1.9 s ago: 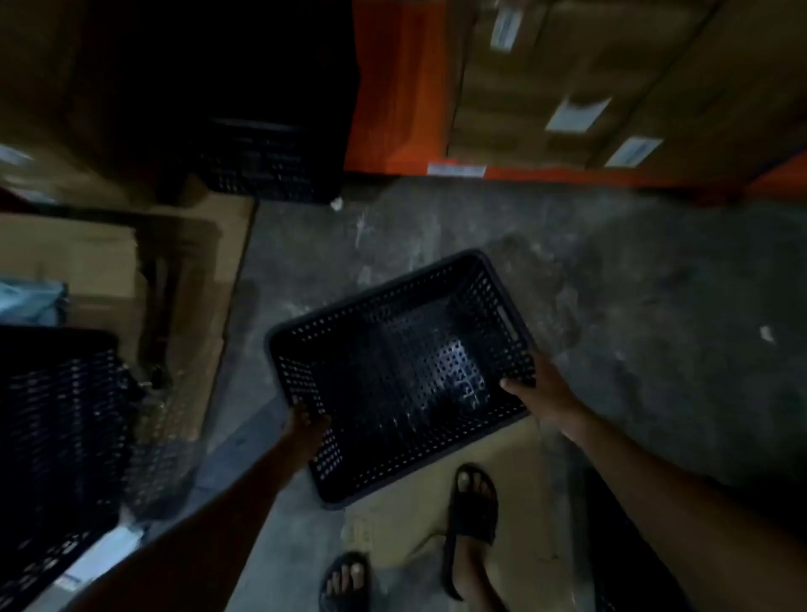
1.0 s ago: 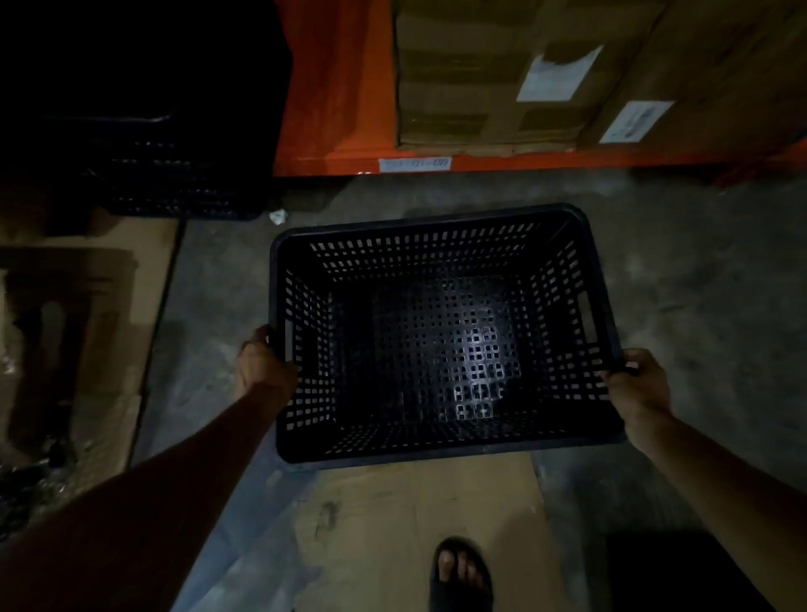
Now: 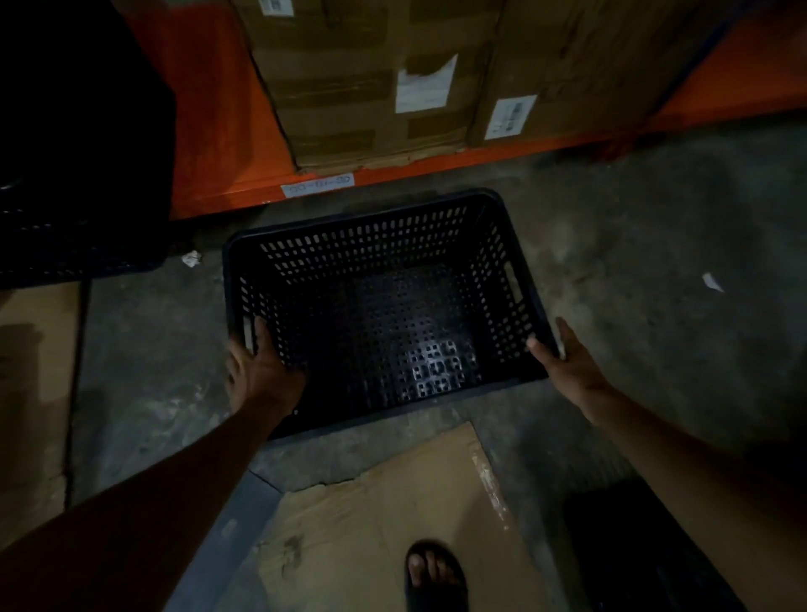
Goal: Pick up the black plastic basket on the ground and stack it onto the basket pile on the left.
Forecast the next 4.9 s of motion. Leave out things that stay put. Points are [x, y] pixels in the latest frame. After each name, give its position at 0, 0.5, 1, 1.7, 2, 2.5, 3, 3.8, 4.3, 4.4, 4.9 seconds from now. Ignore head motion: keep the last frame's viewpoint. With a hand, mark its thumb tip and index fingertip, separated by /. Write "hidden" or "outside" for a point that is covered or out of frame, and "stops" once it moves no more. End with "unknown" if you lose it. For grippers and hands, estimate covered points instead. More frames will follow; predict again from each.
black plastic basket: [643, 555] [643, 555] [668, 596] [645, 594] [701, 517] [530, 322] [417, 290] [398, 287] [402, 285] [405, 290] [408, 288]
left hand: [304, 365]/[258, 316] [500, 575]/[467, 486] outside/[696, 583] [765, 609]/[744, 559] outside [194, 461]/[188, 395] [34, 400]/[32, 395] [68, 377]/[54, 337] [65, 395]/[50, 347] [62, 407]/[45, 359] [68, 404]/[41, 357]
right hand: [529, 338]/[549, 315] outside outside outside outside outside [751, 247]/[732, 242] [616, 193]/[611, 185] [613, 180]/[611, 172] [614, 188]/[613, 177] [616, 184]/[614, 179]

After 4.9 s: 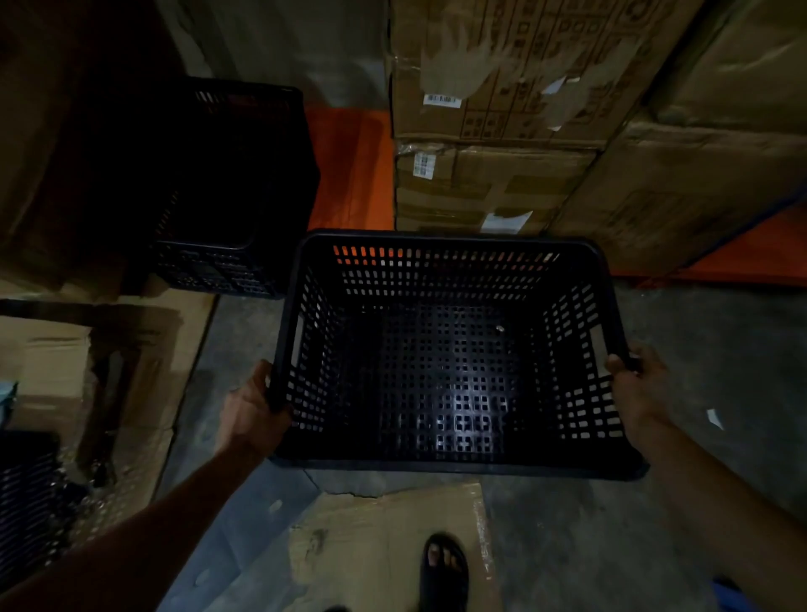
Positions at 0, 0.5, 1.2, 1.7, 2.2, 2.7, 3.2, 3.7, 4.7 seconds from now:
left hand: [288, 405]/[279, 376] [303, 406]/[297, 376] [306, 398]/[299, 377] [306, 400]/[296, 371] [316, 398]/[306, 371] [318, 375]/[299, 364] [314, 377]/[292, 355] [315, 376]/[297, 369] [330, 357]/[291, 336]
right hand: [612, 357]/[613, 352] [620, 363]/[622, 352] [626, 355]/[626, 347] [629, 360]/[628, 351] [629, 354]/[630, 346] [624, 358]/[623, 343] [622, 362]/[619, 346] [615, 364]/[637, 326] [560, 348]/[579, 308]

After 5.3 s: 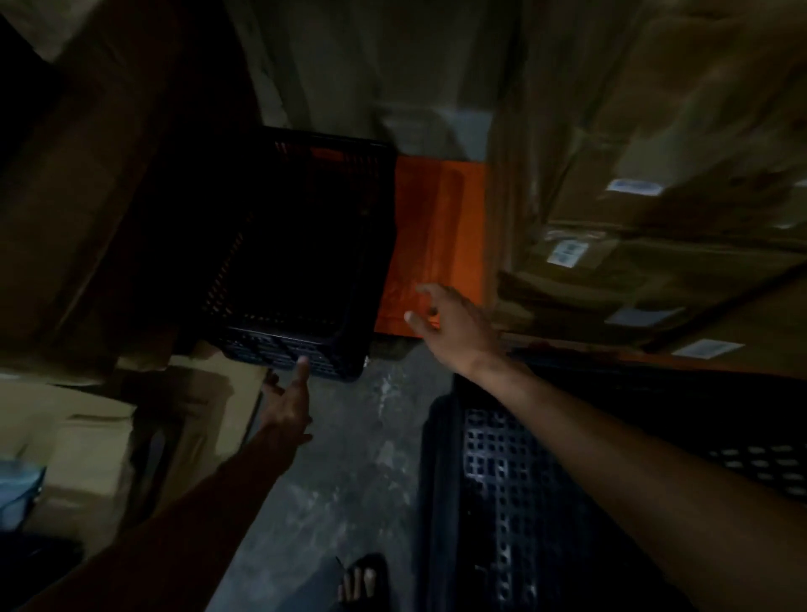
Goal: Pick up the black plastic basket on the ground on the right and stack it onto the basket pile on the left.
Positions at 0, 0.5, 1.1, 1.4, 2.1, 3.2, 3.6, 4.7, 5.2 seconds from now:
black plastic basket: [305, 250] [292, 246] [270, 279] [231, 256] hidden hidden outside outside outside
left hand: [303, 357]/[279, 371] [276, 323]/[282, 330] [242, 368]/[249, 360] [166, 415]/[179, 395] unknown
right hand: [407, 310]/[413, 289] [331, 276]/[351, 264] [335, 322]/[338, 296] [318, 326]/[337, 272] unknown

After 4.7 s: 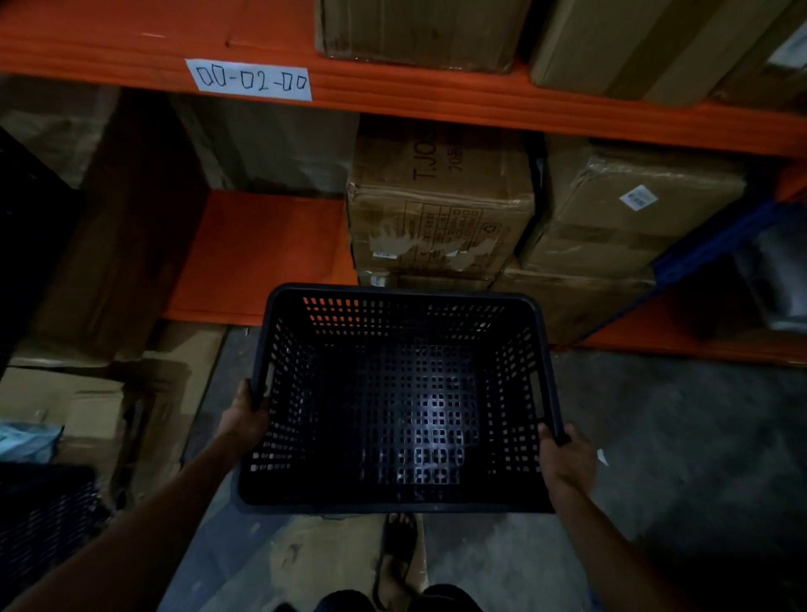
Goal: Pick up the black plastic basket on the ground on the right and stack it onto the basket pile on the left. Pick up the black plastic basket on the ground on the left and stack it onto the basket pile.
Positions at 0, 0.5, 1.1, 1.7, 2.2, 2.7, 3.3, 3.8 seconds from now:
black plastic basket: [401, 397] [401, 393] [401, 398] [408, 396] [404, 396] [389, 492] stops
black plastic basket: [25, 240] [25, 240] [25, 240] [25, 240] [25, 240] [25, 240] [25, 240] outside
left hand: [269, 399]/[262, 389] [267, 400]/[251, 374] [275, 413]/[254, 379] [273, 410]/[257, 383] [271, 407]/[262, 351] [287, 411]/[257, 356] outside outside
right hand: [542, 427]/[561, 429] [544, 432]/[562, 429] [548, 426]/[560, 412] [544, 433]/[562, 427] [546, 434]/[555, 422] [491, 426]/[519, 381] [60, 340]/[102, 323] outside

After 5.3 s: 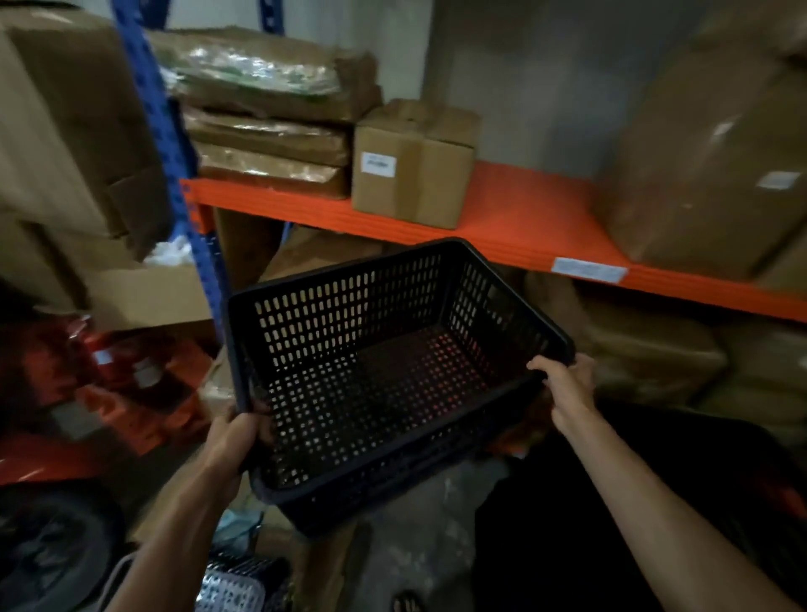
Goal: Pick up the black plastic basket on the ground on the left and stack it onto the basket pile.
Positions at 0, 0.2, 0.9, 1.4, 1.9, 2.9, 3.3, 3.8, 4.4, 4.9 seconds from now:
black plastic basket: [391, 379] [460, 382] outside outside outside outside outside outside outside outside
left hand: [261, 441]/[268, 419] [317, 424]/[324, 405] [636, 439]/[668, 488] [704, 448]/[740, 476] [692, 426]/[716, 452] [713, 450]/[679, 401] [708, 445]/[675, 395] [711, 451]/[673, 390] [771, 457]/[722, 409] [483, 598]/[457, 577]
right hand: [528, 363]/[547, 354] [633, 390]/[665, 368] outside outside outside outside outside outside outside [611, 554]/[585, 527]

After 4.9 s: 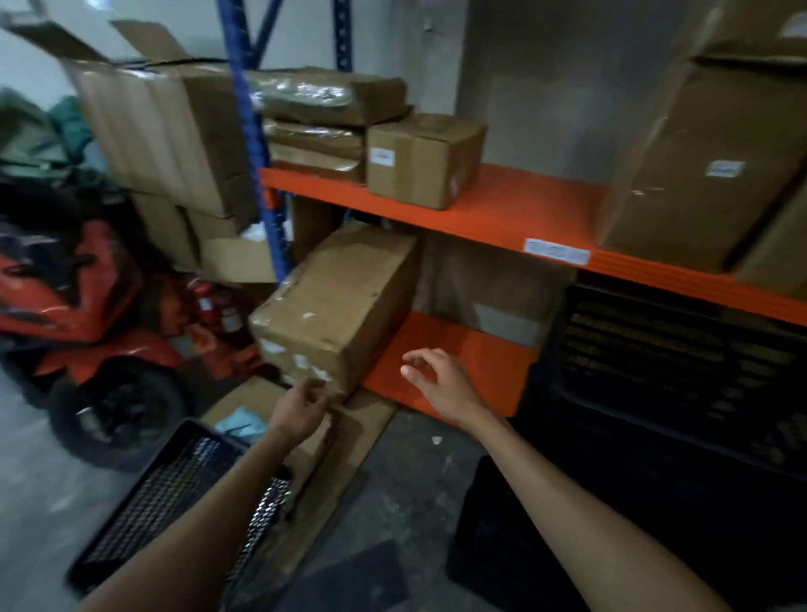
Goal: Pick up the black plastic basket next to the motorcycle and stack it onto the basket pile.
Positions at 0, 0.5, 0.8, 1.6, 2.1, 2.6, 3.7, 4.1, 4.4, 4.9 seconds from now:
black plastic basket: [170, 511] [170, 511] [170, 511] [177, 498] [165, 478] [176, 336] [400, 237] [545, 233] [719, 283] outside
left hand: [332, 398]/[326, 391] [143, 522]/[145, 526] [117, 518]/[121, 526] [144, 599]/outside [78, 566]/[63, 591] [50, 355]/[38, 371] [300, 179]/[290, 157] [426, 131]/[406, 112] [593, 154]/[548, 137] [701, 197]/[659, 184]
right hand: [403, 371]/[402, 364] [232, 430]/[243, 431] [211, 426]/[223, 428] [224, 467]/[239, 441] [245, 436]/[254, 428] [295, 349]/[300, 333] [631, 277]/[658, 267] outside outside outside

